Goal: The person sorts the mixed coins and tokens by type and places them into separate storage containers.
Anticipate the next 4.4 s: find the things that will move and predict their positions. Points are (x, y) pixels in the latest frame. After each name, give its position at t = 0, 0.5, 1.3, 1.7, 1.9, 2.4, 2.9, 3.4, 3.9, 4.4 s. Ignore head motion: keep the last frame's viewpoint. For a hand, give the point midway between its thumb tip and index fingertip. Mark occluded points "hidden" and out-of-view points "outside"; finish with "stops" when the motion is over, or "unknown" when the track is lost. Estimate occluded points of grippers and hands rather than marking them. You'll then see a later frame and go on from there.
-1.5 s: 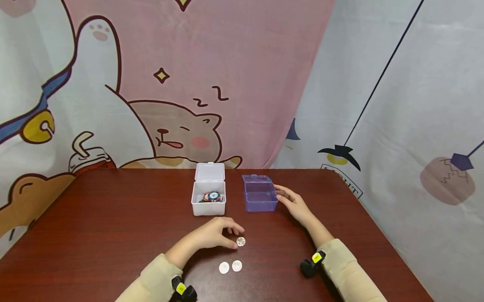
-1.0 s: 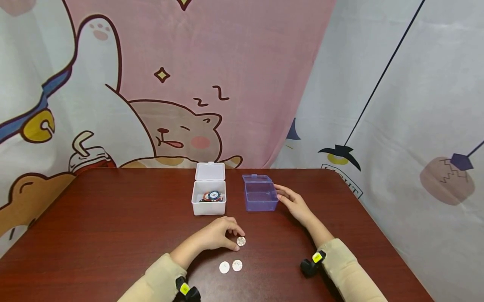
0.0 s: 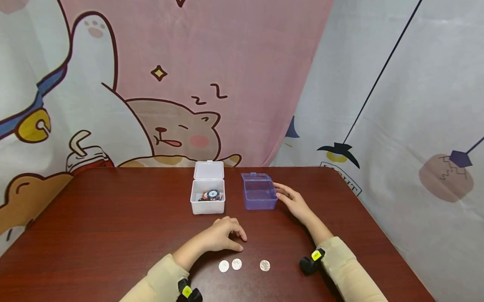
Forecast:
silver coin: (265, 265) (265, 265) (265, 265) (264, 265) (263, 265) (264, 260) (263, 240) (262, 215) (260, 196) (258, 191)
left hand: (250, 247) (264, 260) (273, 268) (270, 268) (270, 267) (269, 257) (268, 238) (266, 215) (263, 195) (261, 190)

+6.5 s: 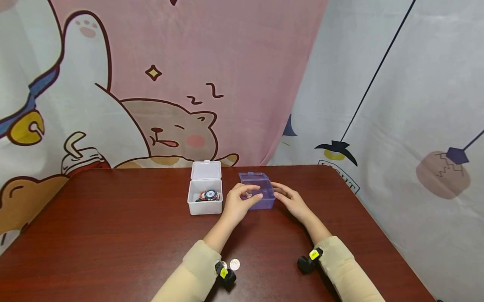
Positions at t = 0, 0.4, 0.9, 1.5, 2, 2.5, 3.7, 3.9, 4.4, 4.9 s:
silver coin: (224, 265) (224, 265) (224, 265) (224, 265) (224, 265) (221, 266) (222, 265) (224, 266) (228, 255) (239, 237)
left hand: (266, 192) (265, 203) (263, 221) (252, 242) (238, 259) (230, 268) (229, 266) (229, 263) (232, 254) (244, 236)

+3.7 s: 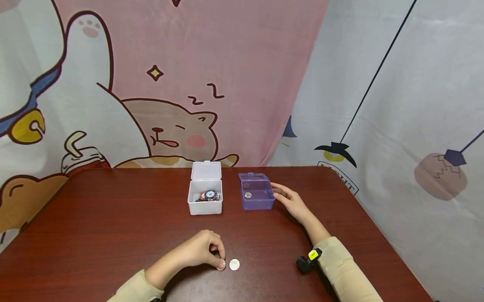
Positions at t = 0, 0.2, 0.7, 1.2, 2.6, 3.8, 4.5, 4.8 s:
silver coin: (222, 265) (224, 265) (228, 255) (239, 236) (255, 195) stops
left hand: (228, 266) (229, 263) (232, 254) (244, 236) (258, 193) (260, 190) stops

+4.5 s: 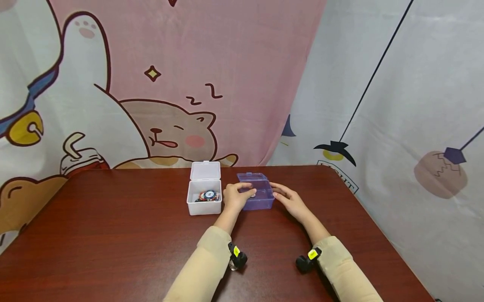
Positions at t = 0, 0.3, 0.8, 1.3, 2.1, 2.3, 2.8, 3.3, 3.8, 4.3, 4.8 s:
left hand: (259, 188) (258, 188) (259, 192) (261, 202) (252, 234) (248, 246) (241, 261) (240, 269) (240, 270) (239, 269) (239, 266)

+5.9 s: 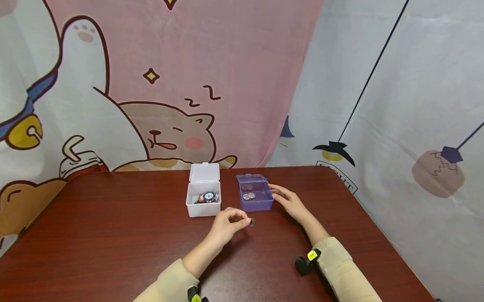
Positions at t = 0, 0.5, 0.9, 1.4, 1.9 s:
silver coin: (251, 222) (253, 206) (251, 197) (252, 190) hidden
left hand: (254, 221) (256, 205) (255, 195) (256, 190) unknown

